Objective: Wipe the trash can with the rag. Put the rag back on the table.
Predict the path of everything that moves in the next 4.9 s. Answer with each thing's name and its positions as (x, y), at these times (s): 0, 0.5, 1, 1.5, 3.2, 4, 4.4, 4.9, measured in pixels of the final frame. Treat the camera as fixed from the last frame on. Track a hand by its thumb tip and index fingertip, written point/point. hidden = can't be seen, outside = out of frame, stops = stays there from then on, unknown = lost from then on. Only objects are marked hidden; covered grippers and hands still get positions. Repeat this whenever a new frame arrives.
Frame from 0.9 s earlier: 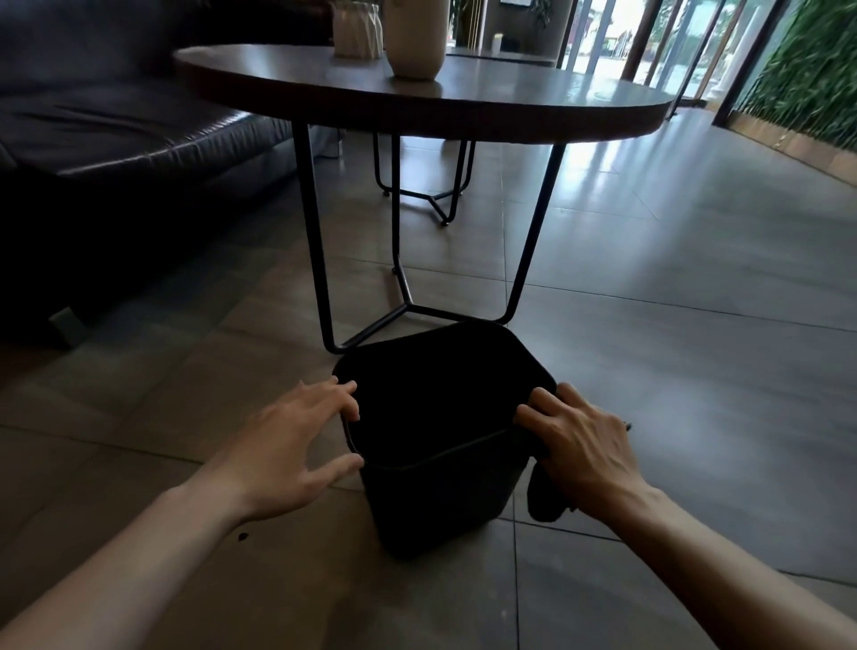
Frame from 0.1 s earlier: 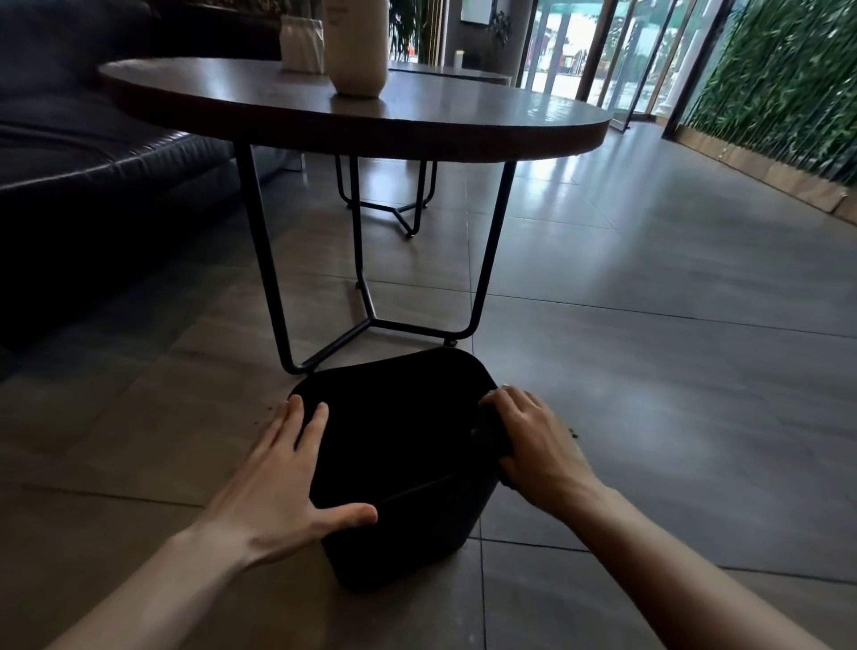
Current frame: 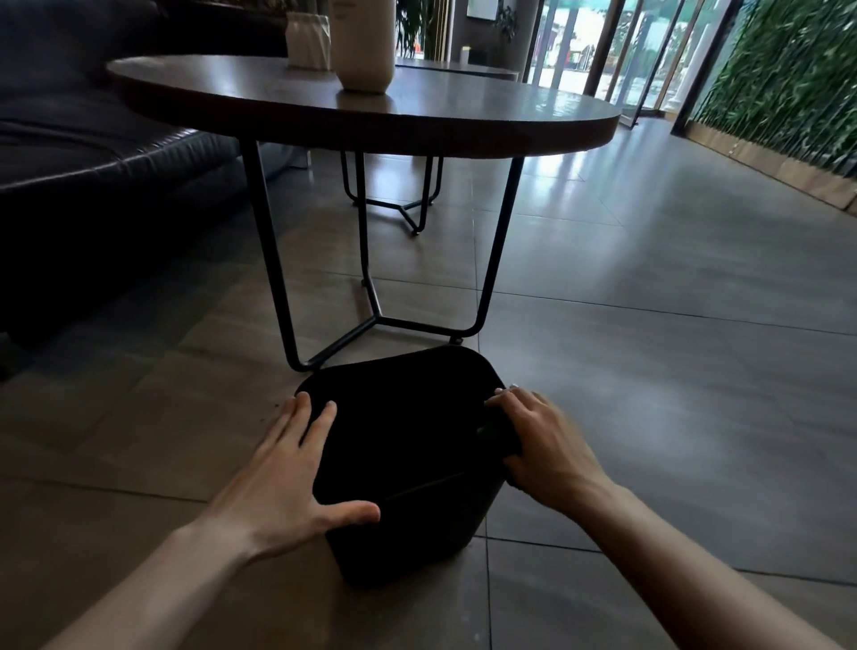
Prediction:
black trash can: (404, 460) (402, 452) (406, 453) (399, 405) (399, 405) (399, 405) (399, 405) hidden
green rag: (497, 434) (493, 448) (502, 444) (530, 461) hidden outside outside (518, 53)
left hand: (378, 507)/(327, 386) (357, 482)/(318, 376) (373, 476)/(353, 379) (517, 475)/(544, 398) unknown
right hand: (495, 441)/(488, 402) (495, 459)/(489, 398) (511, 472)/(500, 388) (519, 488)/(536, 429) unknown

